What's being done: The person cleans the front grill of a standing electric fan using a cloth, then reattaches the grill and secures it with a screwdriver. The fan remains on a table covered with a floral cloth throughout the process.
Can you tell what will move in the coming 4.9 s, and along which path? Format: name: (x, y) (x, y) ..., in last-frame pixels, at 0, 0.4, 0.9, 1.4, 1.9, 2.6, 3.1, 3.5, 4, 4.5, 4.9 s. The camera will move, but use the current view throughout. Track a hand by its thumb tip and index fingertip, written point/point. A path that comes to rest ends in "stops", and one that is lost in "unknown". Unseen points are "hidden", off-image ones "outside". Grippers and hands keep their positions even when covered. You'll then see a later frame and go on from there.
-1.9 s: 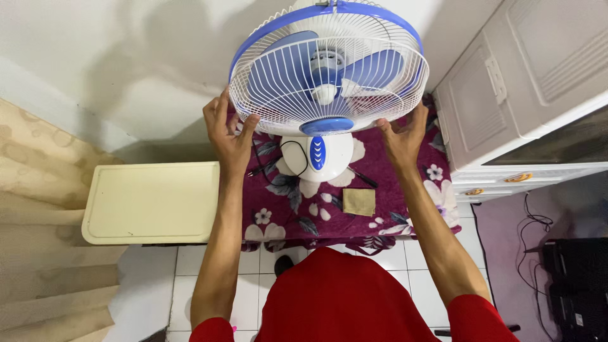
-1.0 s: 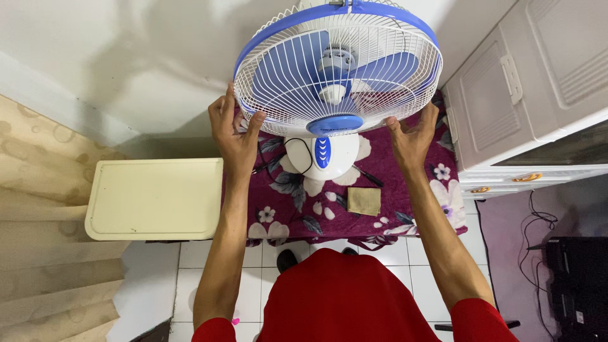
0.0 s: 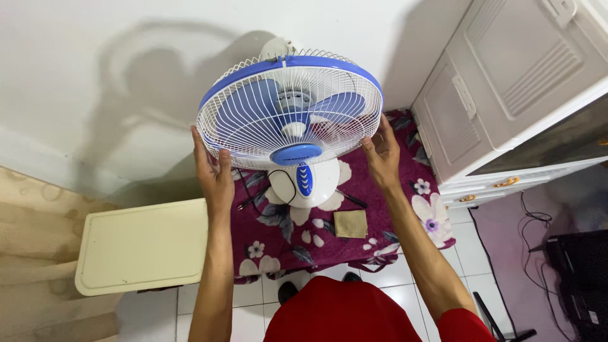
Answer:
white and blue electric fan: (294, 123) (295, 126) (298, 121) (306, 117) (308, 118) (306, 116) (306, 116) (307, 117) stops
left hand: (227, 150)/(195, 128) (235, 153)/(197, 130) (241, 152)/(207, 128) (226, 141)/(226, 127) (232, 142)/(229, 132) (232, 152)/(230, 140) (232, 153)/(226, 138) (236, 155)/(232, 142) (241, 165)/(239, 150) (249, 167)/(239, 150) (254, 172)/(246, 156)
right hand: (364, 137)/(379, 111) (362, 138)/(375, 114) (362, 135)/(396, 94) (351, 126)/(398, 78) (355, 127)/(399, 80) (355, 122)/(401, 80) (356, 121)/(400, 81) (356, 121)/(401, 82) (356, 121)/(402, 83) (360, 122)/(403, 85) (358, 124)/(398, 85)

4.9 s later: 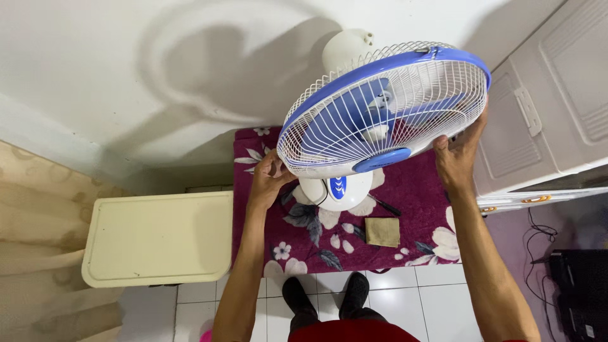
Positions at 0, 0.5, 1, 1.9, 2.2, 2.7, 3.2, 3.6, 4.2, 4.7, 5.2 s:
white and blue electric fan: (376, 123) (373, 127) (371, 123) (376, 123) (377, 122) (375, 124) (377, 126) (381, 129) (385, 136) (374, 131) (360, 133)
left hand: (298, 174)/(292, 155) (292, 180)/(288, 163) (301, 175)/(285, 153) (300, 169)/(289, 147) (296, 163)/(288, 145) (297, 162)/(280, 135) (304, 142)/(284, 107) (324, 136)/(295, 87) (348, 134)/(303, 85) (329, 160)/(265, 105) (312, 159)/(254, 106)
right hand: (437, 140)/(483, 101) (436, 142)/(487, 106) (429, 152)/(484, 112) (427, 152)/(480, 119) (423, 152)/(482, 118) (422, 153)/(480, 119) (420, 154)/(480, 116) (477, 127)/(493, 100) (468, 105)/(470, 93) (427, 157)/(464, 112) (438, 157)/(446, 127)

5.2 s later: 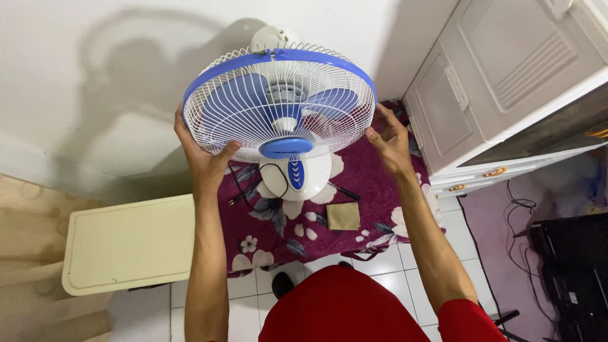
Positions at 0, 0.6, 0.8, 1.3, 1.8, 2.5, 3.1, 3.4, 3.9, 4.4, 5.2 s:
white and blue electric fan: (284, 118) (288, 117) (286, 118) (286, 117) (305, 111) (311, 109) (311, 109) (311, 110) (314, 110) (303, 114) (293, 120)
left hand: (238, 146)/(183, 106) (243, 147)/(187, 112) (242, 146)/(186, 113) (245, 154)/(187, 120) (254, 162)/(235, 142) (260, 162)/(244, 142) (253, 162)/(237, 139) (240, 156)/(238, 145) (244, 152)/(237, 141) (225, 148)/(211, 124) (257, 88)/(252, 68)
right hand: (362, 131)/(369, 103) (345, 143)/(366, 105) (345, 142)/(363, 108) (343, 145)/(361, 111) (321, 153)/(345, 126) (315, 158)/(343, 131) (318, 157)/(350, 127) (324, 154)/(351, 124) (324, 154)/(353, 125) (365, 123)/(403, 92) (371, 79)/(369, 74)

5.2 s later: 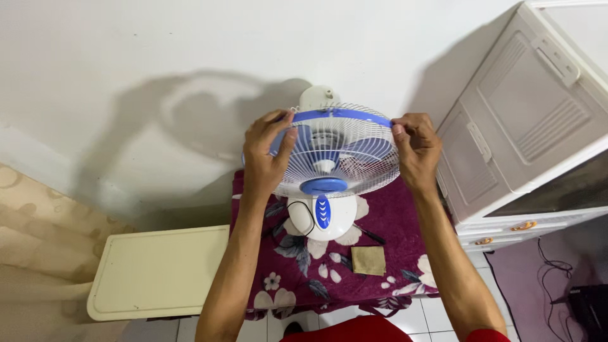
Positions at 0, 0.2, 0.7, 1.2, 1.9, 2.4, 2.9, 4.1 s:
left hand: (297, 131)/(294, 115) (289, 128)/(288, 114) (269, 179)/(239, 143) (260, 172)/(229, 140) (265, 174)/(233, 143) stops
right hand: (394, 128)/(392, 124) (388, 132)/(387, 127) (397, 157)/(405, 133) (398, 162)/(398, 150) (396, 173)/(400, 164) (397, 163)/(393, 149) (395, 170)/(392, 162) (396, 166)/(393, 158)

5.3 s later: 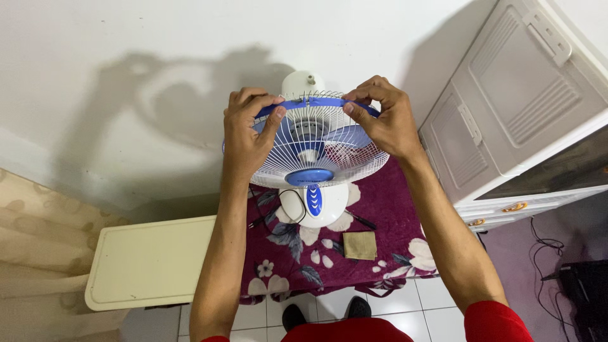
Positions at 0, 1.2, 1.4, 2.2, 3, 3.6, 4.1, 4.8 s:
white and blue electric fan: (308, 149) (328, 143) (328, 143) (328, 143) (322, 146) (318, 142) (324, 138) (323, 137)
black-handled screwdriver: (362, 220) (364, 220) (366, 220) (385, 186) (372, 95) (365, 96) (364, 93) (363, 101)
left hand: (288, 109)/(283, 102) (346, 220)/(351, 213) (349, 221)/(355, 212) (368, 195)/(365, 183) (316, 99)/(315, 89) (318, 102)/(314, 95) (319, 105)/(315, 98) (317, 107)/(316, 100)
right hand: (342, 108)/(343, 101) (371, 227)/(373, 219) (370, 226)/(372, 216) (385, 191)/(380, 185) (372, 100)/(371, 89) (374, 87)/(373, 99) (367, 102)/(367, 92) (367, 96)/(367, 101)

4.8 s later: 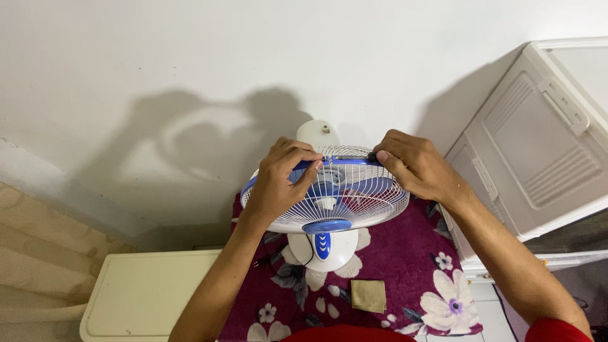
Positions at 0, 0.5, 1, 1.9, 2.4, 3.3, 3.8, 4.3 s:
right hand: (375, 152)/(375, 156) (375, 160)/(375, 154) (375, 166)/(376, 149) (383, 160)/(381, 145) (379, 160)/(374, 154) (378, 169)/(376, 158) (372, 168)/(368, 153) (369, 169)/(369, 157)

